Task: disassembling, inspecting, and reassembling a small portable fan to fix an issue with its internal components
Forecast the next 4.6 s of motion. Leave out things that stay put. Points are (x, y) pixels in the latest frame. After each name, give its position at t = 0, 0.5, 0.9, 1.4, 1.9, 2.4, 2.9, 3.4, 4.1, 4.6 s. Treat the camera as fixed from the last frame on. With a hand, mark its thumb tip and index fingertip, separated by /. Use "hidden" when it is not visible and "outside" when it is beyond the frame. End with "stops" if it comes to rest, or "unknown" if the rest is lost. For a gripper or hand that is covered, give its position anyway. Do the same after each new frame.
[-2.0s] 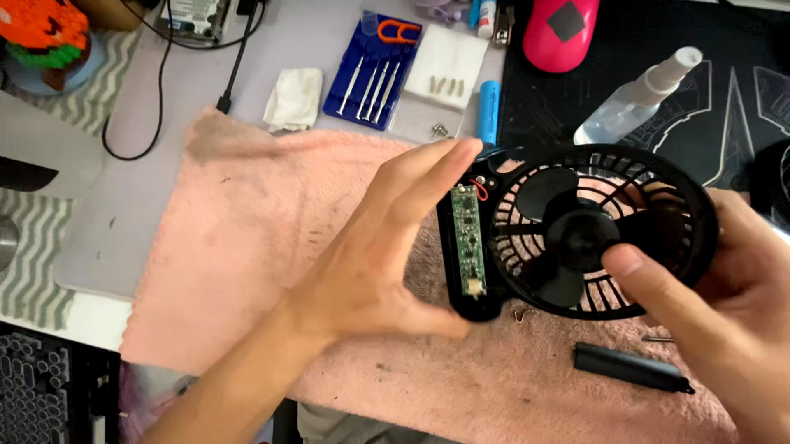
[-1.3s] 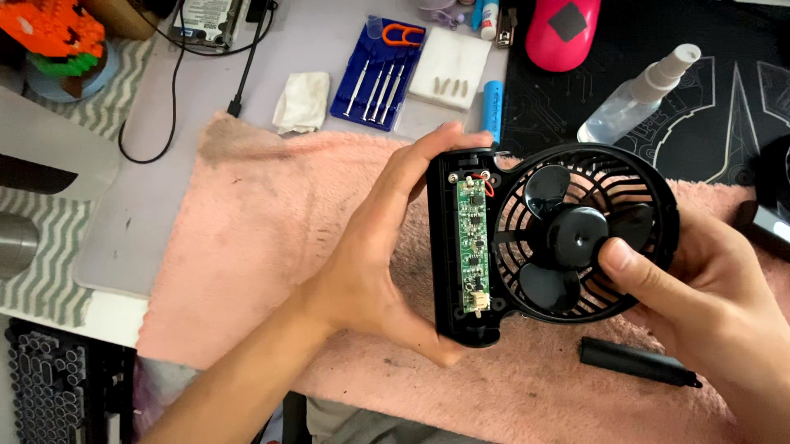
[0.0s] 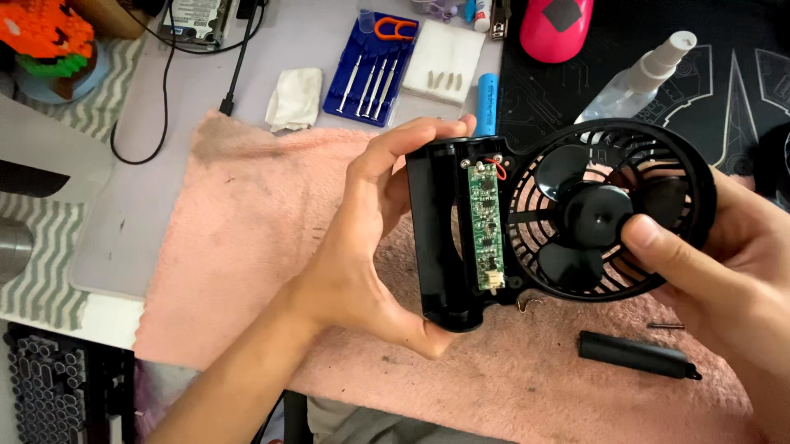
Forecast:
opened black fan with green circuit board: (558, 222) (551, 223) (546, 229) (530, 219) (516, 222) (495, 218) (485, 216) (469, 217) stops
gold tweezers: hidden hidden hidden hidden (759, 197) (550, 302) (596, 307) (590, 306) (591, 266) (491, 228)
small metal spring contact: (527, 303) (527, 303) (527, 303) (527, 303) (527, 303) (527, 303) (527, 303) (520, 301) (528, 294) (471, 280)
left hand: (461, 337)/(430, 137) (473, 332)/(441, 119) (473, 331)/(444, 140) (464, 303)/(453, 137) (455, 301)/(447, 145) (452, 304)/(446, 143) (450, 302)/(446, 143) (451, 301)/(445, 140) (450, 306)/(442, 142) (450, 308)/(438, 140)
right hand: (632, 224)/(616, 173) (615, 224)/(600, 180) (615, 233)/(594, 184) (588, 232)/(570, 192) (725, 213)/(671, 238) (617, 315)/(567, 317) (576, 315)/(543, 315) (575, 313)/(540, 313) (564, 279)/(539, 277) (484, 240)/(478, 241)

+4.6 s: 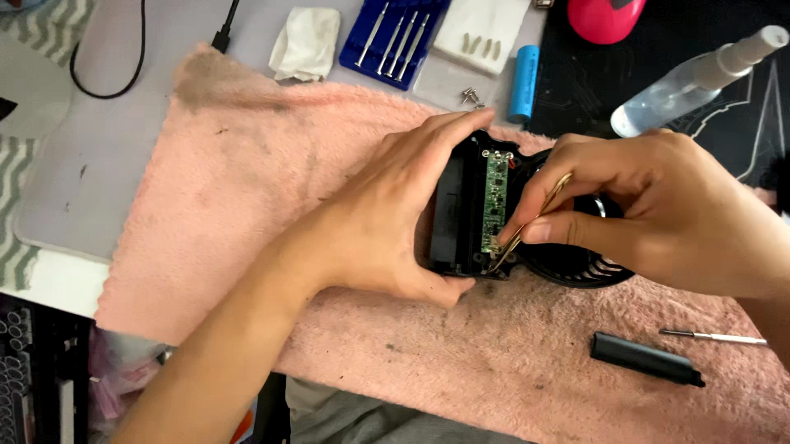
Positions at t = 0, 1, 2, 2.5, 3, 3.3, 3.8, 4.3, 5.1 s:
gold tweezers: (533, 220) (538, 215) (531, 270) (521, 270) (523, 270) (519, 270) (520, 265) (515, 275) hidden
left hand: (473, 301)/(490, 113) (489, 277)/(487, 268) (484, 271)/(480, 268) (485, 276)/(478, 270) (482, 277)/(476, 268) (481, 277)/(470, 276) (482, 298)/(458, 281) (481, 289)/(457, 288) (480, 284)/(480, 284)
right hand: (525, 233)/(515, 232) (540, 227)/(526, 216) (609, 306)/(561, 287) (598, 310)/(552, 296) (592, 329)/(549, 293) (584, 327)/(546, 292) (592, 318)/(547, 286) (566, 285)/(526, 280) (558, 276)/(528, 271)

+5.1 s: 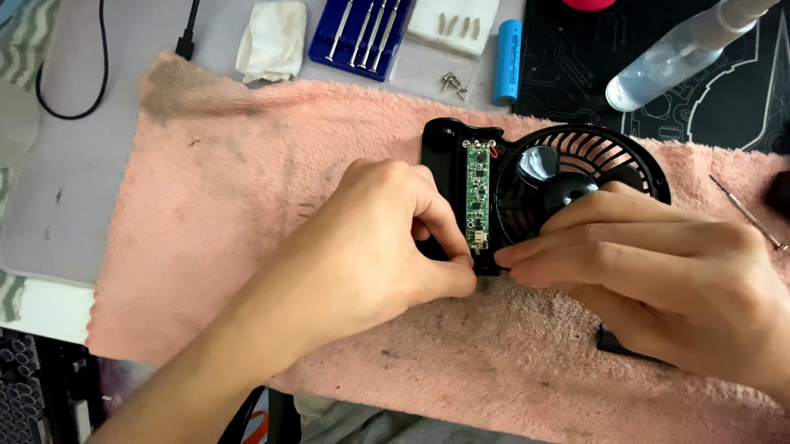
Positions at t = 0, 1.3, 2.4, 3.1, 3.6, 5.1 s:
gold tweezers: hidden (542, 270) (544, 252) (546, 218) (539, 215) outside
left hand: (469, 285)/(469, 285) (467, 268)/(458, 197) (456, 261)/(460, 200) (460, 291)/(456, 268) (466, 280)/(462, 272) (459, 258)/(449, 263)
right hand: (549, 273)/(517, 269) (595, 284)/(571, 271) (553, 256)/(533, 224) (530, 230)/(525, 207) (518, 232)/(513, 208) outside

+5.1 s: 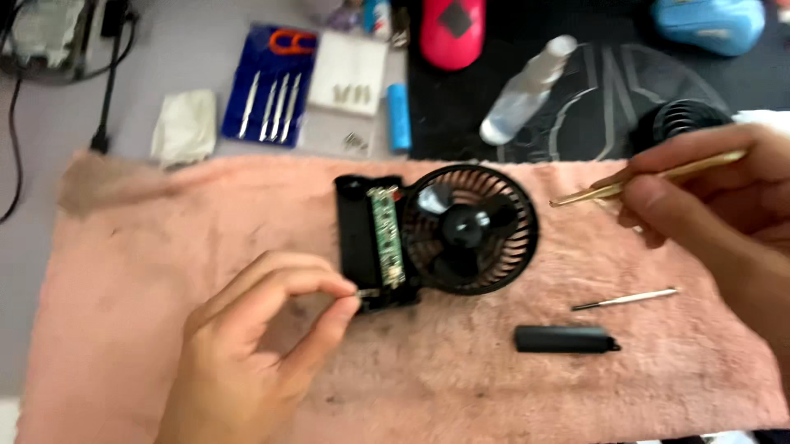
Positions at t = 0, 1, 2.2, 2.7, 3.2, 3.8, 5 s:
opened black fan with green circuit board: (434, 234) (413, 259) (396, 296) (398, 297) (393, 300) (393, 299) (436, 274)
gold tweezers: (644, 180) (593, 333) (580, 307) (523, 247) (519, 239) (508, 244) (470, 309)
small metal spring contact: (368, 294) (321, 310) (333, 308) (338, 306) (329, 308) (325, 308) (346, 318)
left hand: (349, 294)/(343, 300) (316, 317)/(321, 309) (323, 316)/(329, 310) (326, 311)/(329, 310) (315, 316)/(316, 313) (311, 315)/(311, 315) (325, 336)/(328, 327)
right hand: (635, 186)/(641, 165) (550, 352)/(534, 347) (545, 338)/(515, 335) (506, 260)/(484, 258) (511, 248)/(490, 244) (492, 258)/(479, 250) (458, 322)/(445, 315)

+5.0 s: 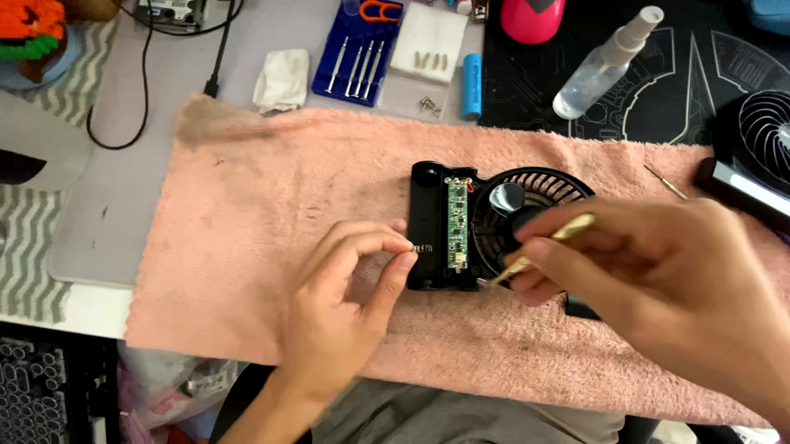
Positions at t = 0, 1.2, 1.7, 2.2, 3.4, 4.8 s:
gold tweezers: (541, 250) (574, 263) (580, 278) (573, 276) (508, 273) (512, 274)
small metal spring contact: (422, 249) (440, 278) (463, 275) (463, 277) (457, 279) (452, 276)
left hand: (407, 257)/(408, 252) (425, 281)/(422, 278) (448, 279)/(448, 279) (446, 284)/(447, 279) (442, 293)/(447, 280) (429, 293)/(439, 281)
right hand: (529, 259)/(514, 256) (565, 265)/(547, 257) (575, 290)/(552, 270) (568, 289)/(541, 272) (492, 280)/(476, 269) (513, 277)/(492, 268)

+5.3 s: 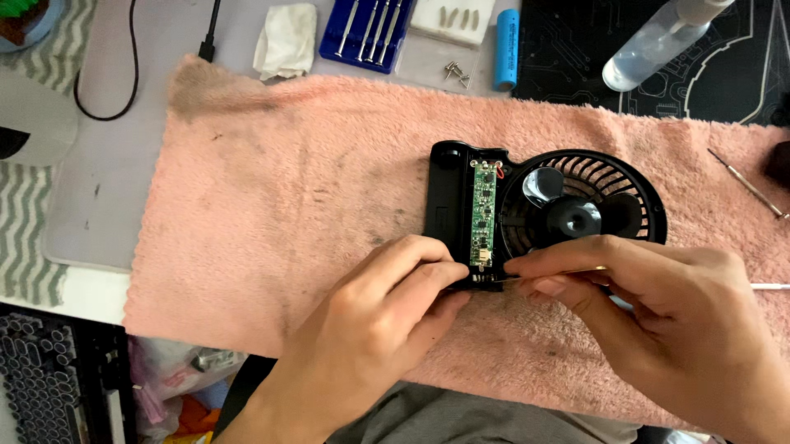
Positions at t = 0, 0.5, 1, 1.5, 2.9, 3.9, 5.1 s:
gold tweezers: (549, 275) (548, 278) (495, 295) (491, 295) (494, 294) (501, 303) (497, 318)
left hand: (463, 296)/(464, 271) (463, 295)/(466, 271) (466, 298)/(463, 272) (463, 290)/(459, 253) (458, 284)/(455, 254) (461, 285)/(455, 257) (477, 277)/(475, 270)
right hand: (545, 281)/(519, 266) (540, 288)/(515, 273) (533, 340)/(505, 323) (515, 354)/(491, 319) (518, 351)/(497, 314) (523, 376)/(516, 340) (508, 353)/(518, 336)

